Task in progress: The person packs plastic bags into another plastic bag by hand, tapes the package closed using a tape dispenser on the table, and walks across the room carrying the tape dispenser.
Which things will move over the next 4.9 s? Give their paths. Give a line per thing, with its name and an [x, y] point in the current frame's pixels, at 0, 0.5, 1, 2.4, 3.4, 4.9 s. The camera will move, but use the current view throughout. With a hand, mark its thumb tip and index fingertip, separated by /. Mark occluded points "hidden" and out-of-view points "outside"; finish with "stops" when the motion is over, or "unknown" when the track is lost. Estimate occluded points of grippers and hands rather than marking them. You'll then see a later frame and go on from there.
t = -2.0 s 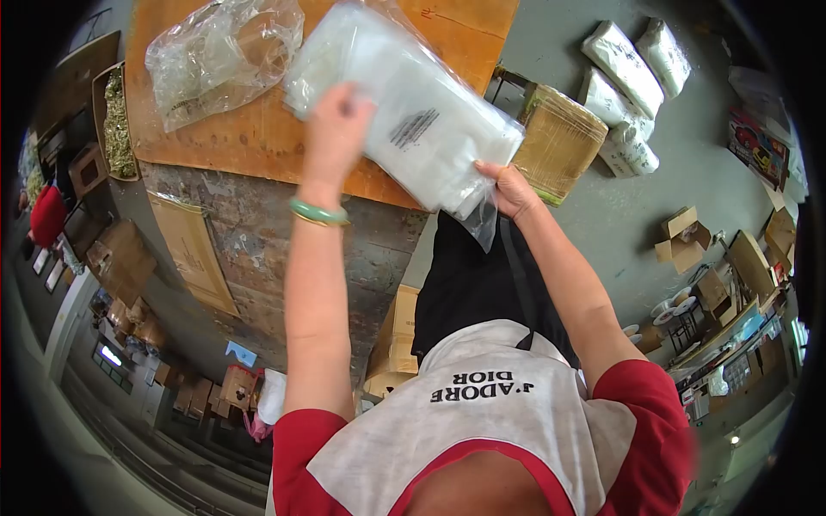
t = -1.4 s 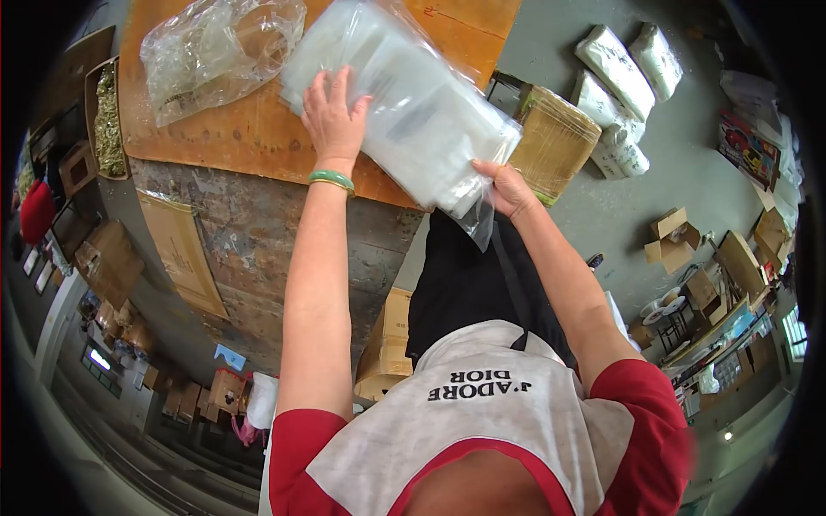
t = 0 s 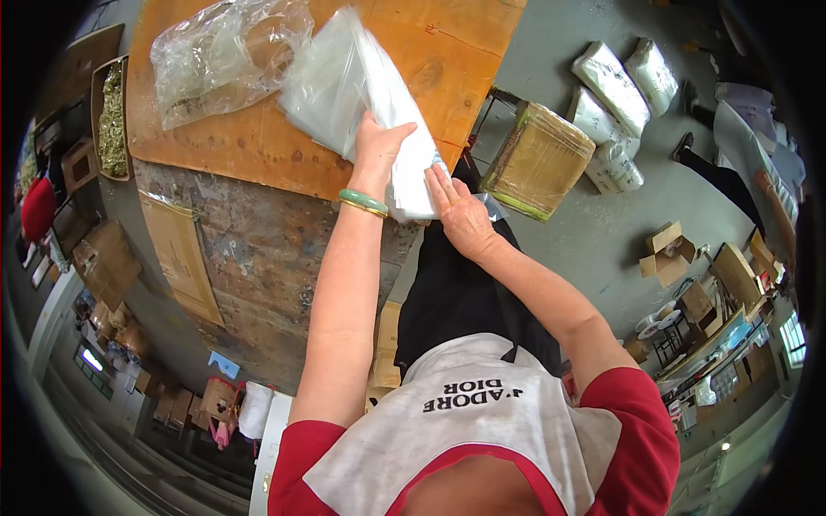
stack of clear plastic bags: [372, 116] [395, 152] [391, 147] [347, 139] [351, 153] [328, 188]
left hand: [415, 120]/[399, 107] [405, 127]/[399, 119] [404, 130]/[396, 116] [379, 165]/[380, 141] [321, 165]/[333, 146] [308, 171]/[322, 153]
right hand: [450, 208]/[431, 171] [454, 209]/[457, 173] [451, 202]/[450, 188] [349, 142]/[356, 104] [370, 131]/[369, 116] [354, 170]/[351, 137]

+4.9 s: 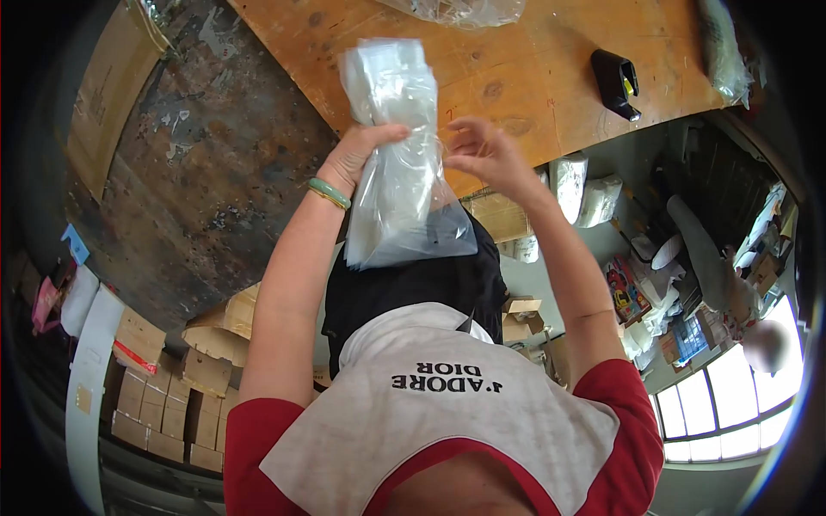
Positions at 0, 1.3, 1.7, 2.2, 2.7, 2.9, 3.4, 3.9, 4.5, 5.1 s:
stack of clear plastic bags: [403, 157] [423, 200] [435, 195] [427, 178] [428, 175] [434, 178] [437, 181] [445, 180] [425, 165] [407, 149]
left hand: [407, 131]/[413, 117] [442, 113]/[446, 119] [439, 119]/[435, 122] [386, 77]/[379, 78] [372, 181]/[356, 180] [387, 191]/[372, 185] [405, 197]/[402, 170] [416, 182]/[426, 168] [422, 172]/[425, 147] [411, 157]/[415, 126]
right hand: [445, 167]/[449, 128] [411, 148]/[411, 117] [413, 153]/[410, 119] [414, 155]/[410, 115] [426, 143]/[424, 112] [431, 143]/[429, 111] [432, 144]/[434, 107] [447, 138]/[453, 105] [445, 118]/[462, 88] [422, 186]/[439, 138]

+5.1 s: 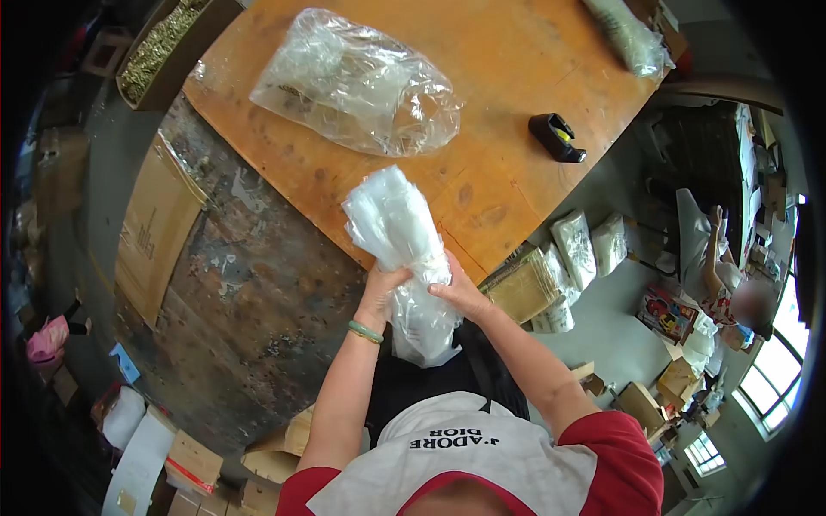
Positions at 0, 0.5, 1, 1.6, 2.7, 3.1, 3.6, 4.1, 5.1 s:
stack of clear plastic bags: [410, 262] [449, 246] [487, 164] [460, 197] [366, 380] [400, 349] [456, 288] [482, 328] [506, 347]
large crumpled clear plastic bag: [357, 84] [357, 84] [355, 62] [334, 80] [181, 353] [203, 360] [254, 343] [310, 338] [334, 337]
left hand: [414, 266]/[412, 243] [419, 240]/[408, 211] [384, 102]/[372, 82] [399, 121]/[398, 116] [142, 352]/[152, 349] [157, 334]/[157, 329] [213, 332]/[228, 328] [287, 307]/[270, 308] [356, 291]/[344, 289]
right hand: [426, 285]/[432, 247] [470, 262]/[449, 223] [510, 169]/[485, 150] [476, 198]/[452, 168] [405, 397]/[359, 340] [444, 379]/[403, 319] [494, 336]/[460, 274] [520, 369]/[480, 277] [535, 367]/[504, 315]

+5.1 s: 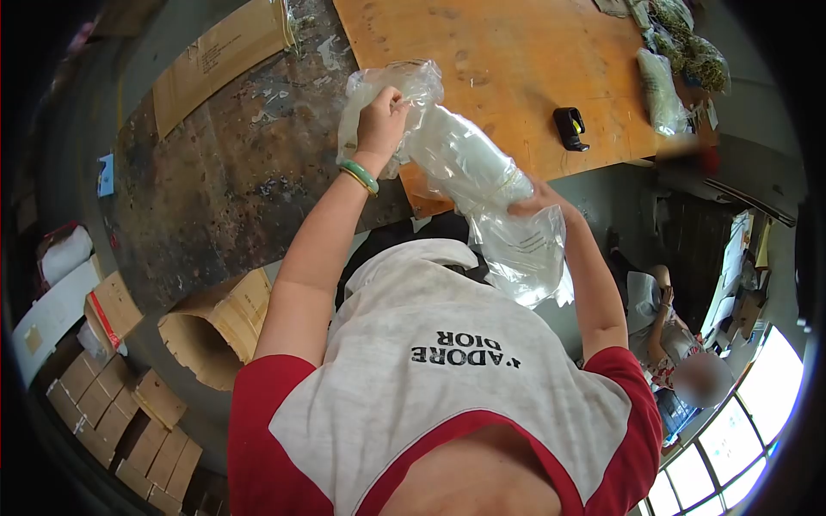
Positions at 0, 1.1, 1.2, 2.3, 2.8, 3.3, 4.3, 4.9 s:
stack of clear plastic bags: [493, 193] [506, 221] [507, 220] [489, 228] [470, 225] [471, 234] [466, 257] [463, 256]
large crumpled clear plastic bag: [387, 106] [421, 114] [422, 113] [405, 115] [405, 117] [429, 135] hidden [412, 155]
left hand: [408, 104]/[399, 102] [440, 131]/[436, 124] [440, 127]/[436, 121] [412, 154]/[418, 125] [407, 158]/[413, 129] [425, 175]/[434, 144] unknown
right hand: [513, 212]/[497, 174] [515, 229]/[497, 200] [515, 228]/[497, 200] [495, 239]/[481, 203] [480, 210]/[468, 198] [482, 221]/[471, 210] [478, 243]/[465, 232] [471, 244]/[460, 233]

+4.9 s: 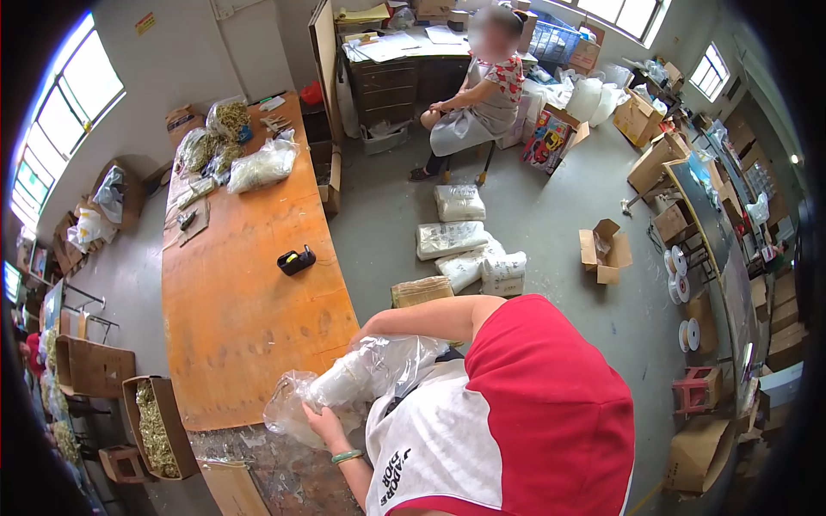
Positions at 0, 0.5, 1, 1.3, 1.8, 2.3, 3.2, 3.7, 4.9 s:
stack of clear plastic bags: [370, 369] [369, 373] [371, 373] [369, 372] [356, 380] [352, 394] [319, 368] [355, 402] [501, 509]
large crumpled clear plastic bag: [297, 405] [298, 412] [299, 412] [299, 413] [302, 437] [306, 445] [305, 450] [405, 484] [555, 502]
left hand: [322, 409]/[302, 400] [325, 415]/[305, 406] [325, 414]/[307, 405] [326, 415]/[308, 407] [323, 418]/[302, 414] [302, 437]/[297, 433] [312, 420]/[300, 420] [378, 452]/[369, 459] [529, 503]/[526, 510]
right hand: [355, 366]/[354, 372] [357, 370]/[356, 375] [354, 369]/[354, 376] [353, 369]/[353, 376] [364, 382]/[347, 381] [368, 391]/[346, 390] [326, 355]/[314, 364] [357, 389]/[351, 402] [501, 499]/[507, 502]

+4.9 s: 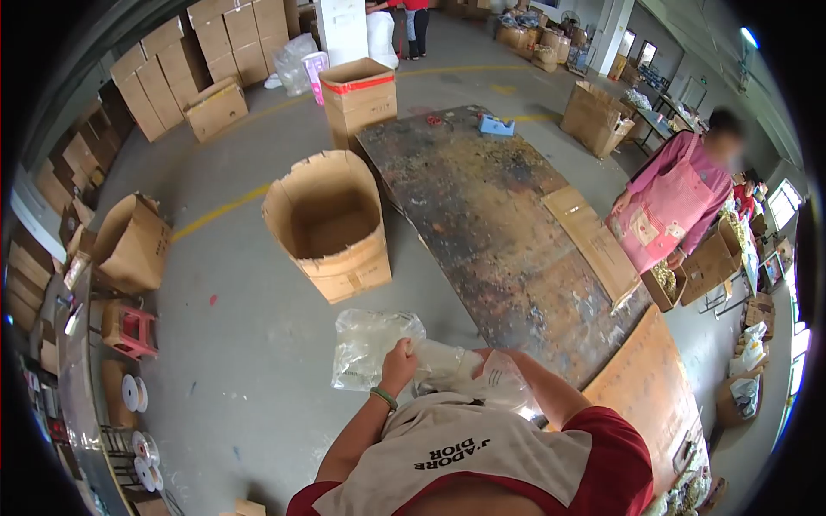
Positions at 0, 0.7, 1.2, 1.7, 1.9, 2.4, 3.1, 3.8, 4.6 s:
stack of clear plastic bags: [467, 369] [427, 312] hidden hidden hidden hidden hidden [397, 419] [351, 468]
large crumpled clear plastic bag: [374, 348] [350, 291] [337, 278] [384, 294] [401, 305] [400, 311] [390, 331] [393, 320] [399, 397]
left hand: [412, 356]/[409, 342] [385, 300]/[387, 289] [360, 301]/[368, 292] [397, 326]/[409, 318] [414, 339]/[427, 330] [416, 344]/[428, 334] [404, 366]/[413, 357] [399, 363]/[415, 356] [382, 422]/[399, 423]
right hand: [476, 387]/[456, 373] [434, 327]/[426, 318] unknown

